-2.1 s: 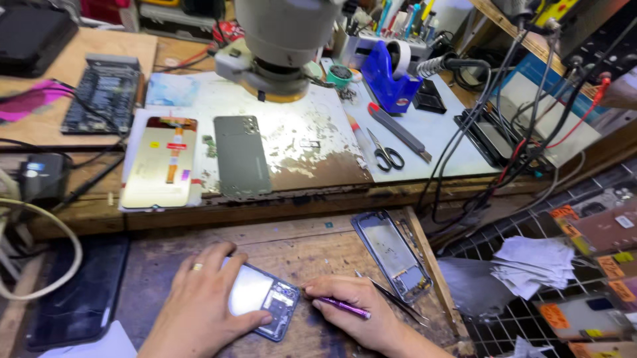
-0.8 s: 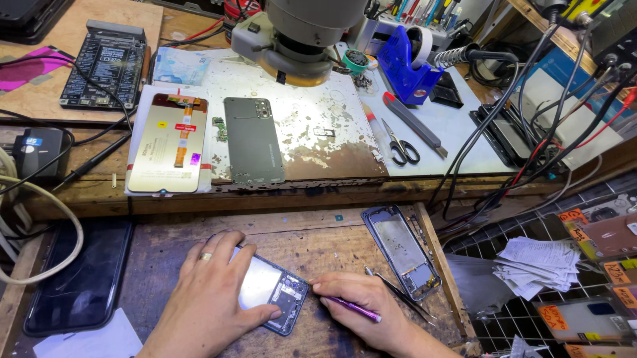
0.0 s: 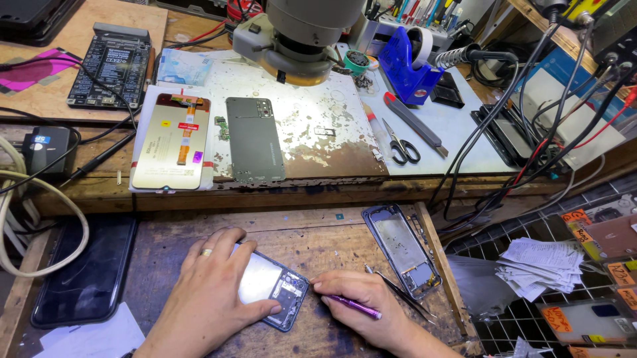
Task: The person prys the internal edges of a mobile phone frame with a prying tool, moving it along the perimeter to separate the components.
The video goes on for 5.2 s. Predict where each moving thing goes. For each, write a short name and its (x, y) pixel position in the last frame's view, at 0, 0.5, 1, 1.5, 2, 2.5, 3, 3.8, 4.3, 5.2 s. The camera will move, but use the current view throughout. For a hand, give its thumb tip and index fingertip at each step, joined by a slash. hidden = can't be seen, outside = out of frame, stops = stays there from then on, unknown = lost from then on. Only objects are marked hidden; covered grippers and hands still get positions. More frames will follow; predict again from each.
opened phone chassis with silver plate: (265, 284) (264, 285) (264, 284) (257, 281) (260, 282) (248, 285) stops
purple prying tool: (350, 303) (347, 301) (347, 288) (313, 318) (335, 263) (342, 322) (333, 319) (326, 318) (333, 319) (323, 307)
left hand: (275, 306)/(252, 244) (275, 306)/(251, 245) (274, 306)/(250, 245) (276, 304)/(251, 241) (270, 309)/(250, 242) (262, 302)/(225, 233) (264, 304)/(224, 233) (262, 305)/(227, 239) (264, 302)/(226, 235) (259, 305)/(225, 234)
right hand: (327, 303)/(319, 289) (324, 300)/(314, 287) (323, 283)/(314, 270) (304, 295)/(301, 283) (303, 268)/(304, 262) (320, 315)/(311, 295) (310, 315)/(303, 298) (300, 310)/(291, 293) (309, 314)/(308, 299) (298, 303)/(297, 292)

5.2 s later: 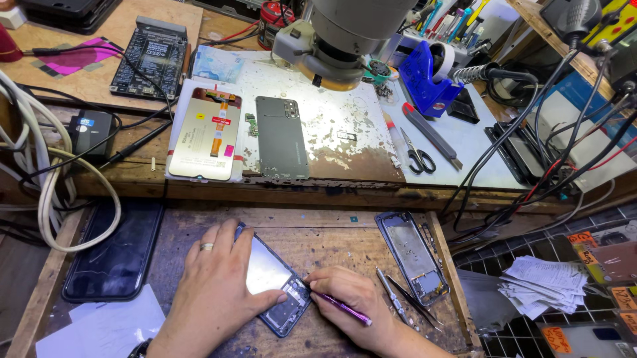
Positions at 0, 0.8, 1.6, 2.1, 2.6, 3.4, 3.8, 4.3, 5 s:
purple prying tool: (339, 305) (346, 308) (344, 304) (344, 302) (339, 301) (344, 307) (337, 300) (342, 304) (326, 297)
right hand: (315, 300)/(315, 290) (319, 303)/(317, 292) (318, 301)/(316, 291) (316, 298)/(315, 288) (314, 297)/(311, 287) (318, 303)/(313, 292) (312, 295)/(309, 285) (316, 300)/(312, 289) (302, 287)/(303, 273)

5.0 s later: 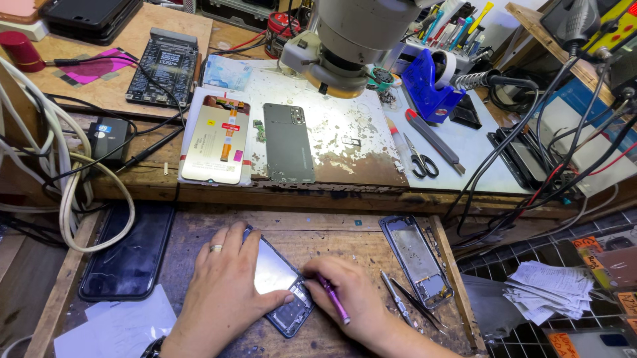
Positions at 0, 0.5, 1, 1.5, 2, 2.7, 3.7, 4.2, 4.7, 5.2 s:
purple prying tool: (331, 296) (303, 316) (344, 291) (322, 304) (293, 311) (361, 280) (340, 322) stops
right hand: (309, 286)/(309, 273) (310, 294)/(306, 281) (316, 287)/(315, 283) (308, 283)/(309, 274) (302, 291)/(301, 276) (329, 289)/(330, 282) (319, 317)/(314, 302) (319, 315)/(309, 300) stops

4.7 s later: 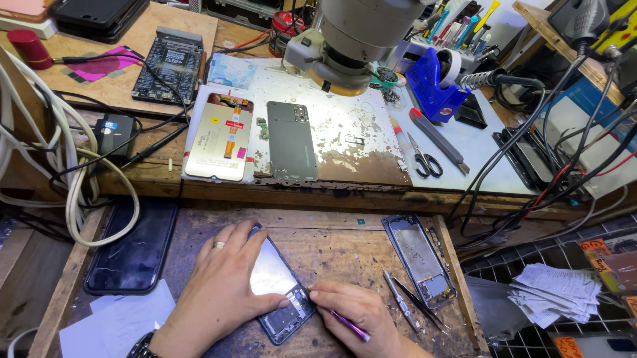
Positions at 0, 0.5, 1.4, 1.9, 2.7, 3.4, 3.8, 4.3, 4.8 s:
purple prying tool: (342, 320) (339, 320) (336, 316) (346, 316) (338, 306) (333, 305) (341, 309) (339, 306) (334, 302)
right hand: (324, 313)/(314, 296) (319, 312)/(311, 295) (316, 307)/(308, 290) (324, 310)/(315, 295) (316, 300)/(309, 284) (311, 297)/(304, 281) (318, 304)/(311, 290) (316, 299)/(308, 285) (314, 296)/(307, 282)

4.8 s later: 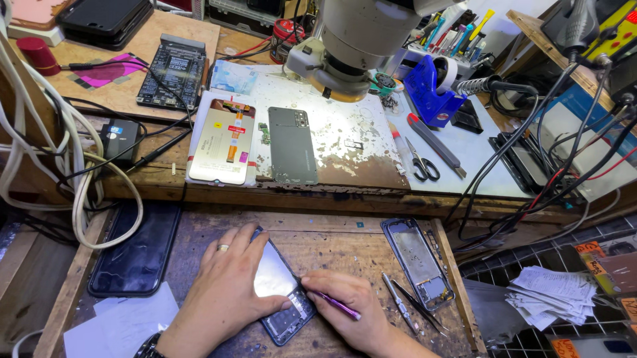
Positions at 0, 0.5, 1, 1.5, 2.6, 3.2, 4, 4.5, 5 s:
purple prying tool: (334, 303) (334, 304) (336, 305) (336, 304) (308, 288) (351, 262) (303, 318) (365, 305) (348, 288)
left hand: (285, 305)/(265, 230) (287, 305)/(264, 229) (285, 304)/(264, 230) (287, 305)/(264, 229) (283, 304)/(264, 228) (286, 305)/(266, 228) (295, 303)/(279, 229) stops
right hand: (314, 298)/(308, 283) (313, 298)/(306, 283) (316, 299)/(307, 286) (316, 300)/(307, 287) (298, 279)/(291, 267) (327, 256)/(330, 252) (308, 295)/(307, 282) (351, 293)/(349, 280) (327, 289)/(323, 278)

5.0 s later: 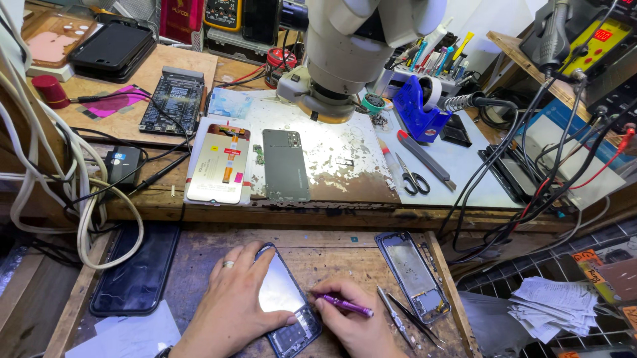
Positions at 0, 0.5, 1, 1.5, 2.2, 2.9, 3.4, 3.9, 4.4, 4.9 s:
purple prying tool: (342, 303) (336, 312) (337, 309) (332, 308) (333, 308) (333, 308) (333, 308) (336, 306) (332, 304) (329, 301)
right hand: (321, 305)/(318, 294) (315, 308)/(317, 298) (316, 306)/(316, 295) (311, 303)/(312, 293) (312, 304)/(313, 295) (313, 303)/(314, 295) (311, 303)/(312, 294) (314, 303)/(312, 293) (312, 301)/(310, 292) (308, 296)/(305, 286)

